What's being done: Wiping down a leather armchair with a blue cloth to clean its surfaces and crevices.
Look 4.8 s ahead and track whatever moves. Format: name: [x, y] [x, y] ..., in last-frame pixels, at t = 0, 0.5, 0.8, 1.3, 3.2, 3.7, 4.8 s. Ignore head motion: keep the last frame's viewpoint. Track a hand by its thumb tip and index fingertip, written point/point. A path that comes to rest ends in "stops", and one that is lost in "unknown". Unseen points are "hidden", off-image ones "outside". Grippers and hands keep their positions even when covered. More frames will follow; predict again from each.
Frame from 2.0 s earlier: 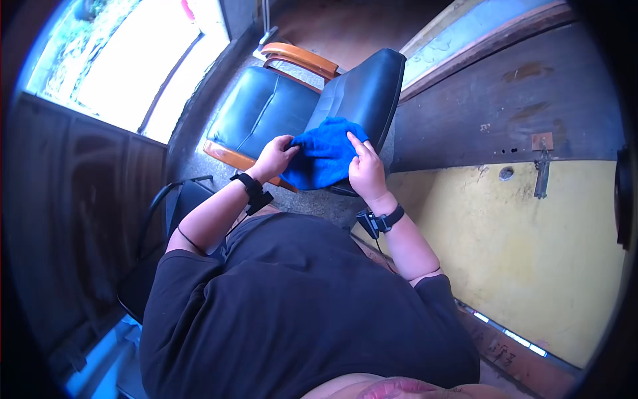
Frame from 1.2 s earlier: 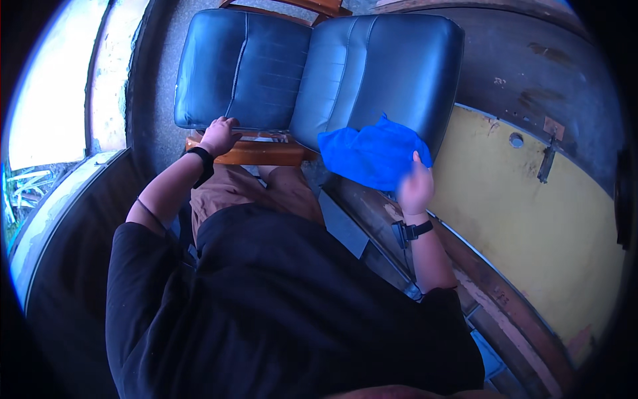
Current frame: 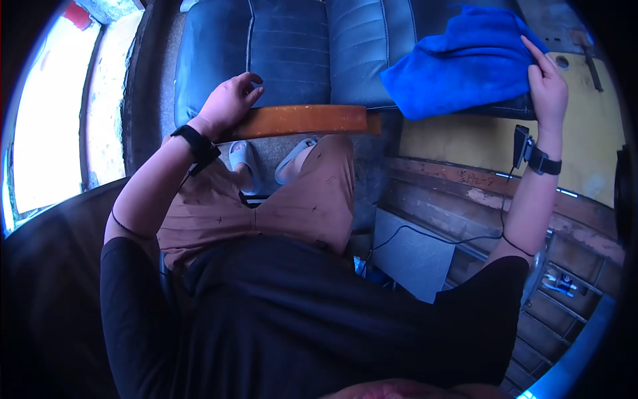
blue cloth: [461, 66] [453, 67] [422, 62] [391, 80] [386, 90] [386, 77] [366, 97]
left hand: [261, 89]/[258, 84] [439, 92]/[439, 52] [456, 81]/[439, 44] [434, 110]/[420, 97] [389, 100]/[399, 93] [391, 82]/[397, 74] [381, 88]/[368, 79]
right hand: [536, 64]/[524, 38] [499, 70]/[490, 43] [516, 51]/[528, 29] [512, 52]/[528, 29] [512, 52]/[529, 30] [510, 49]/[526, 26] [512, 51]/[528, 31]

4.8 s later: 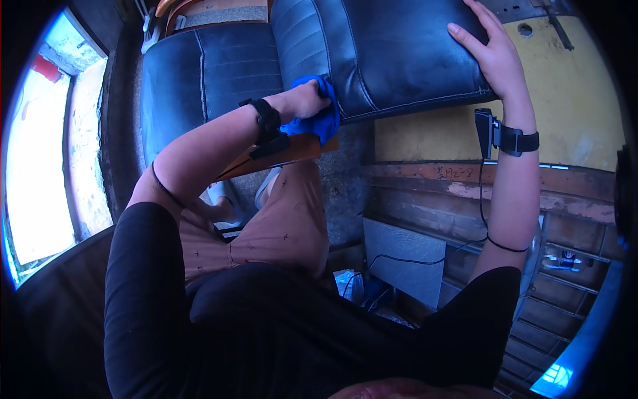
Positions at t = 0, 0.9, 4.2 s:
blue cloth: [317, 112] [285, 103] [223, 118]
left hand: [330, 99]/[318, 92] [306, 80]/[305, 78] [233, 151]/[247, 153]

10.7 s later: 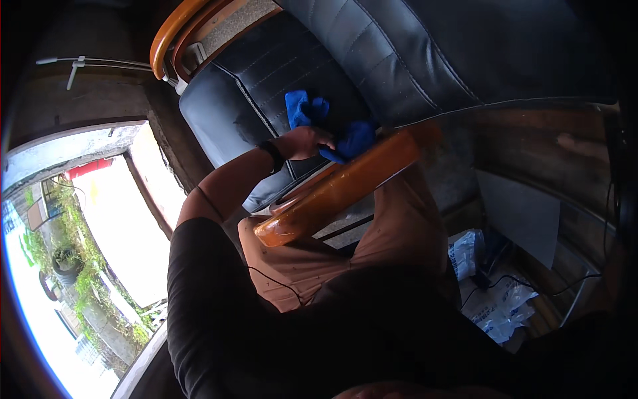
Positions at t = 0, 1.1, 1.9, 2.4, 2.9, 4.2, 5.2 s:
blue cloth: [324, 125] [320, 122] [357, 60] [376, 52] [402, 55] [409, 65] [410, 68]
left hand: [317, 140]/[333, 139] [319, 99]/[328, 75] [369, 80]/[360, 61] [397, 59]/[394, 34] [432, 79]/[426, 42] [423, 50]/[412, 31] [433, 71]/[431, 54]

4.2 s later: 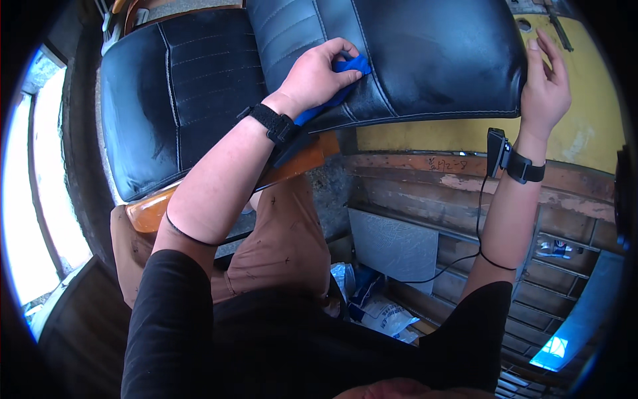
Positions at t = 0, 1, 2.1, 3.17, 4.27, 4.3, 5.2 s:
left hand: [358, 74]/[357, 58] [359, 92]/[362, 79] [359, 78]/[361, 68] [358, 82]/[362, 73] [358, 86]/[360, 76] [359, 90]/[362, 81] [362, 98]/[368, 91]
right hand: [520, 41]/[527, 30] [299, 127]/[300, 120] [295, 127]/[295, 122] [318, 116]/[341, 96] [327, 118]/[360, 99] [327, 118]/[360, 99] [321, 119]/[333, 111]

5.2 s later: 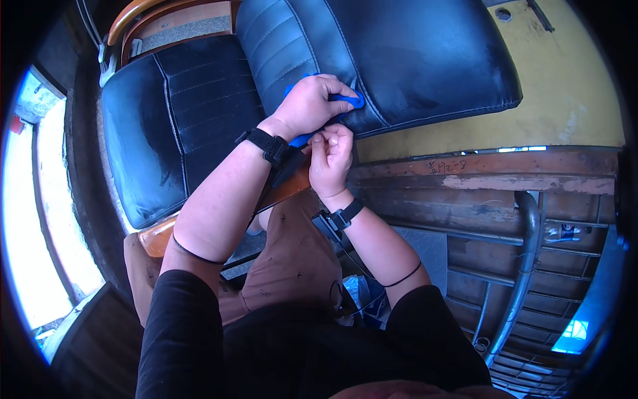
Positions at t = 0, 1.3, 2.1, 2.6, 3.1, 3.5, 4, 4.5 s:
blue cloth: [331, 102] [327, 97] [314, 100] [322, 100] [313, 100] [319, 98] stops
left hand: [351, 111]/[356, 102] [346, 95]/[349, 84] [355, 109]/[360, 102] [351, 106]/[354, 97] [352, 102]/[353, 95] [348, 98]/[349, 88] stops
right hand: [315, 136]/[325, 126] [310, 136]/[315, 129] [310, 136]/[314, 130] [308, 136]/[312, 132] [311, 136]/[313, 129] [308, 135]/[311, 131] stops

